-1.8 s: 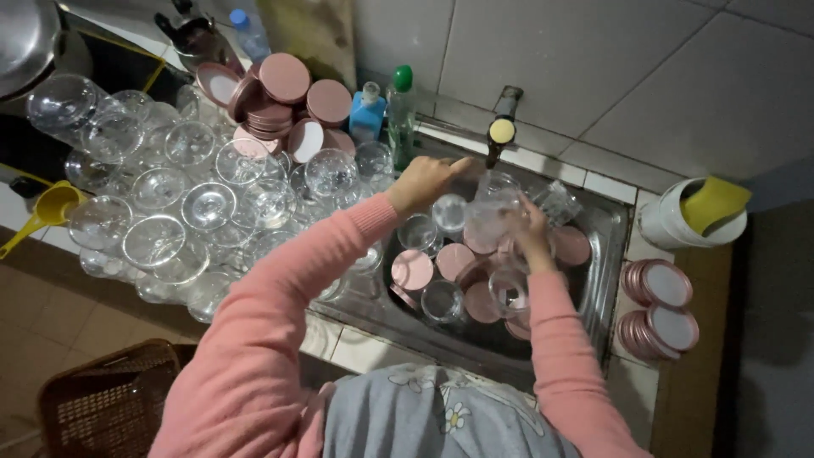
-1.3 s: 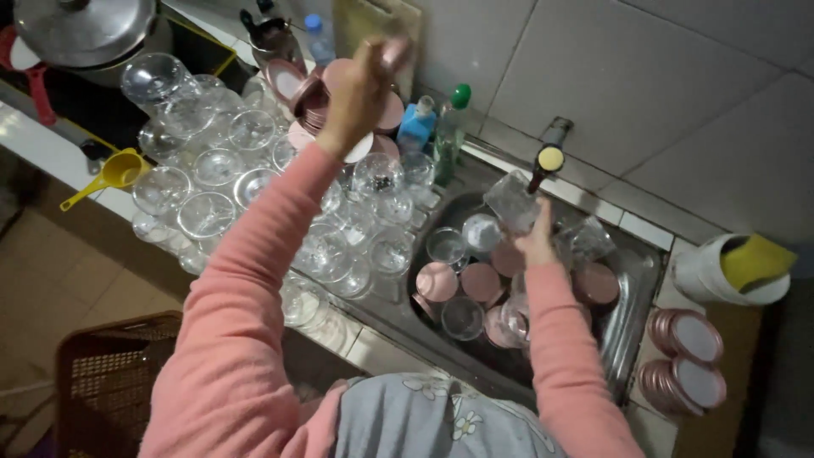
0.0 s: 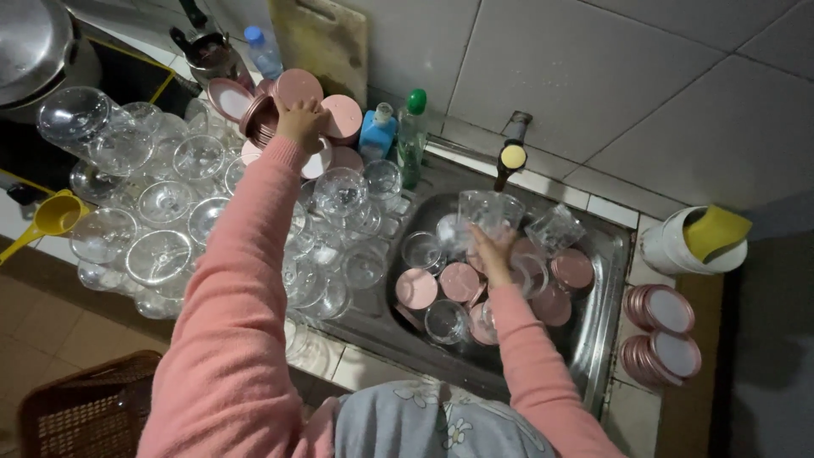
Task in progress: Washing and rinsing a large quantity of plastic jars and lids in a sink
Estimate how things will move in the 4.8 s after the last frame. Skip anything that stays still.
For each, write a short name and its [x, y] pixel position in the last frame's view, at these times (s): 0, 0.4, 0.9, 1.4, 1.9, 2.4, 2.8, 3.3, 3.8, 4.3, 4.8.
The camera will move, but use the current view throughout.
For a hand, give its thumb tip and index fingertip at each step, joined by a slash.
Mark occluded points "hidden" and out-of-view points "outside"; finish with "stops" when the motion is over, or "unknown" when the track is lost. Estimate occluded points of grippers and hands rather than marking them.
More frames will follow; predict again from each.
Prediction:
clear plastic jar: [488, 214] [491, 217] [486, 213] [498, 213] [486, 213] [480, 206] [458, 196] [365, 122] [151, 157] [129, 157] [146, 158]
left hand: [322, 144]/[329, 109] [329, 137]/[334, 105] [404, 115]/[408, 111] [496, 243]/[490, 198] [492, 190]/[483, 200] [481, 214]/[460, 192] [443, 212]/[462, 169] [378, 141]/[367, 93] [222, 180]/[159, 112] [224, 184]/[174, 117] [204, 119]/[203, 101]
right hand: [472, 223]/[513, 227] [468, 223]/[520, 204] [469, 217]/[504, 198] [473, 217]/[511, 211] [502, 209]/[502, 204] [509, 221]/[523, 208] [506, 172]/[498, 145] [498, 165]/[505, 141] [495, 162]/[504, 141] [497, 164]/[505, 137] [496, 172]/[542, 122]

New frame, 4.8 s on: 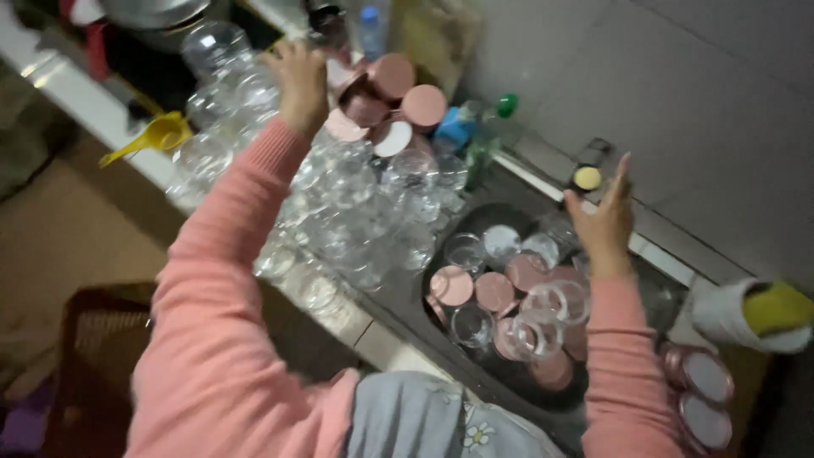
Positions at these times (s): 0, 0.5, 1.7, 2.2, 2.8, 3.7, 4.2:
clear plastic jar: [549, 246] [548, 239] [535, 231] [532, 250] [535, 239] [504, 210] [510, 205]
clear plastic jar: [640, 253] [640, 253] [640, 253] [640, 253] [640, 253] [550, 232] [558, 231]
left hand: [314, 79]/[317, 63] [531, 253]/[531, 238] [549, 204]/[555, 217] [533, 272]/[528, 223] [546, 249]/[517, 221] [491, 240]/[509, 188] [532, 207]/[497, 205]
right hand: [567, 193]/[629, 155] [559, 254]/[564, 248] [581, 200]/[563, 182] [586, 200]/[569, 180] [584, 207]/[601, 161] [518, 238]/[546, 227] [574, 232]/[551, 222]

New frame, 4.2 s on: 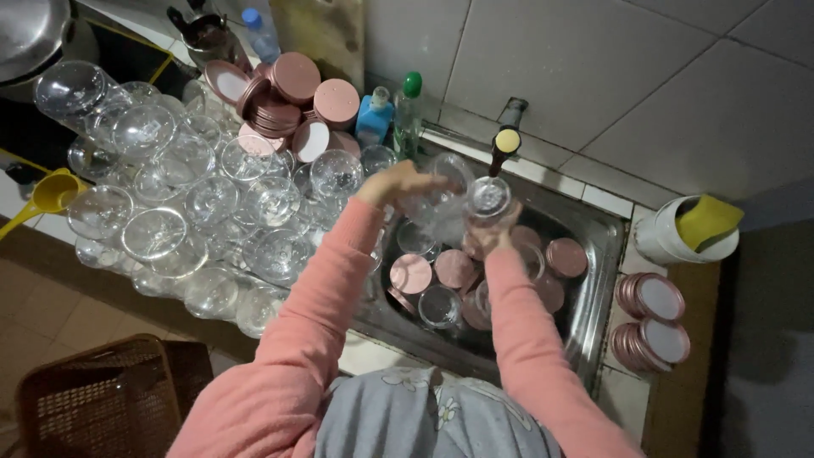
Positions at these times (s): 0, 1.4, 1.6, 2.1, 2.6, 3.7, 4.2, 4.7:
clear plastic jar: [435, 188] [437, 166] [433, 163] [456, 189] [469, 192] [440, 192] [465, 219] [286, 316]
clear plastic jar: [488, 202] [463, 217] [453, 214] [480, 228] [496, 241] [497, 219] [570, 242] [400, 219]
left hand: [456, 185]/[427, 190] [446, 192]/[425, 147] [441, 186]/[419, 144] [450, 224]/[452, 168] [466, 173]/[470, 199] [403, 187]/[476, 186] [473, 250]/[455, 201] [315, 346]/[285, 273]
right hand: [511, 196]/[489, 190] [480, 192]/[498, 200] [494, 187]/[478, 194] [458, 234]/[500, 209] [487, 212]/[471, 223] [488, 259]/[513, 184] [550, 256]/[605, 218] [411, 216]/[447, 146]

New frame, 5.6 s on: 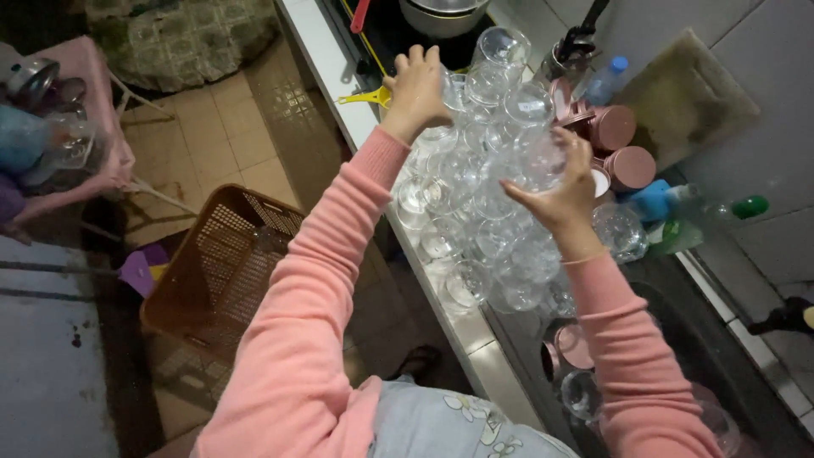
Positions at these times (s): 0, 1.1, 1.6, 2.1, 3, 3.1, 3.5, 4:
clear plastic jar: [439, 97] [452, 85] [460, 87] [455, 100] stops
clear plastic jar: [532, 162] [503, 130] [496, 139] stops
clear plastic jar: [644, 425] [644, 425] [644, 425] [644, 425] [644, 425] [676, 423] [676, 370] [713, 346]
clear plastic jar: [696, 416] [696, 416] [696, 416] [696, 416] [696, 416] [725, 409] [711, 419] [738, 415]
round yellow faucet knob: [809, 318] [809, 318] [809, 318] [809, 318] [809, 318] [809, 318] [809, 318] outside
left hand: [453, 124]/[436, 55] [469, 123]/[461, 39] [469, 130]/[478, 50] [460, 137]/[476, 45] [644, 383]/[678, 366] [638, 423]/[685, 397] [674, 374]/[668, 346] [737, 311]/[706, 340]
right hand: [500, 179]/[552, 130] [458, 165]/[504, 114] [463, 169]/[509, 119] [464, 169]/[511, 116] [705, 432]/[744, 428] [704, 425]/[739, 419] [709, 424]/[716, 412] outside/[783, 304]

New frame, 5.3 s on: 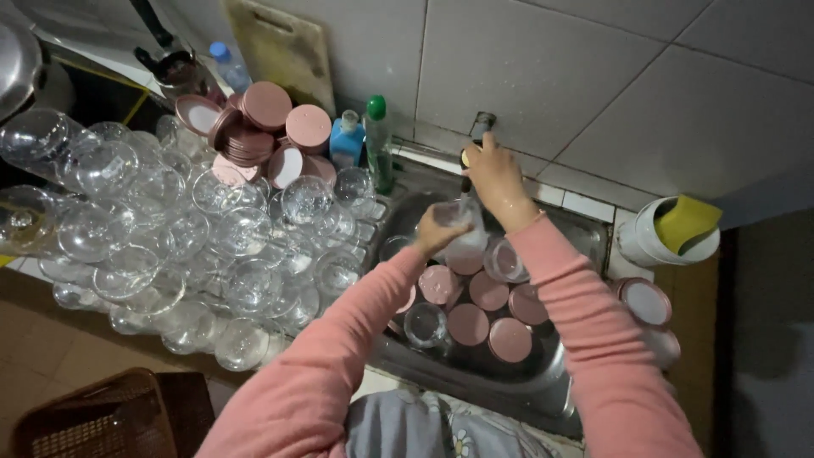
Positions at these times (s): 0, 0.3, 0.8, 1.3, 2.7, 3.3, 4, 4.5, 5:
clear plastic jar: [459, 226] [455, 221] [456, 233] [460, 214] [422, 250] [415, 253] [408, 260] [408, 265] [431, 232]
clear plastic jar: [506, 261] [506, 261] [506, 261] [506, 261] [467, 230] [473, 231] [457, 225] [470, 222] [487, 247]
left hand: [475, 227]/[451, 207] [438, 193]/[451, 207] [452, 210]/[442, 214] [480, 229]/[456, 186] [445, 234]/[400, 214] [460, 262]/[431, 233] [446, 257]/[417, 247] [443, 261]/[417, 248] [414, 201]/[447, 220]
right hand: [466, 171]/[472, 152] [456, 166]/[487, 136] [461, 179]/[488, 156] [478, 186]/[444, 163] [458, 218]/[485, 218] [462, 250]/[482, 206] [441, 227]/[476, 212] [492, 213]/[474, 227] [487, 261]/[499, 224]

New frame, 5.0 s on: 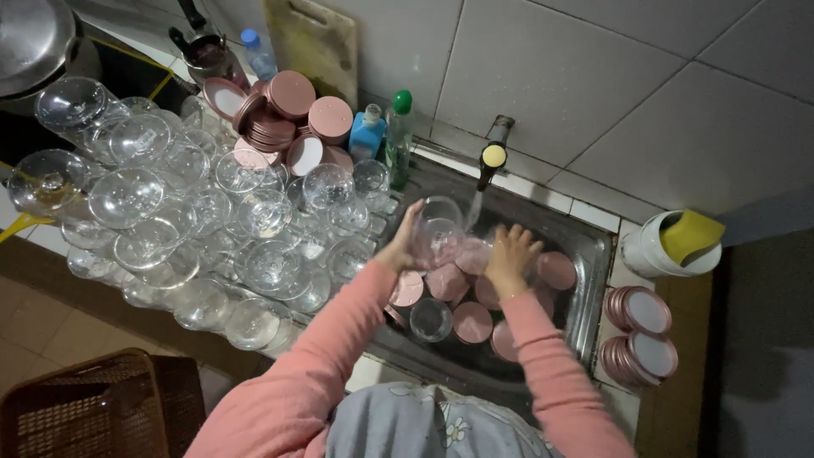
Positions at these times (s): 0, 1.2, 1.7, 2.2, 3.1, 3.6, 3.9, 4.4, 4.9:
clear plastic jar: [435, 233] [423, 274] [405, 287] [294, 375] [198, 380] [206, 367] [239, 369] [268, 351] [228, 350]
clear plastic jar: [488, 252] [477, 294] [477, 245] [244, 304] [214, 278] [268, 293] [259, 299] stops
round yellow faucet knob: [493, 155] [494, 152] [478, 186] stops
left hand: [421, 202]/[451, 222] [401, 242]/[445, 259] [366, 261]/[410, 263] [245, 360]/[312, 334] [145, 378]/[189, 347] [154, 355]/[195, 346] [197, 359]/[228, 340] [209, 335]/[184, 308] [281, 383]/[177, 328]
right hand: [487, 266]/[501, 230] [472, 156]/[503, 148] [458, 270]/[488, 226] [228, 368]/[192, 268] [183, 316]/[191, 263] [264, 319]/[257, 272] [246, 440]/[226, 349] [278, 387]/[256, 312] [216, 387]/[214, 312]

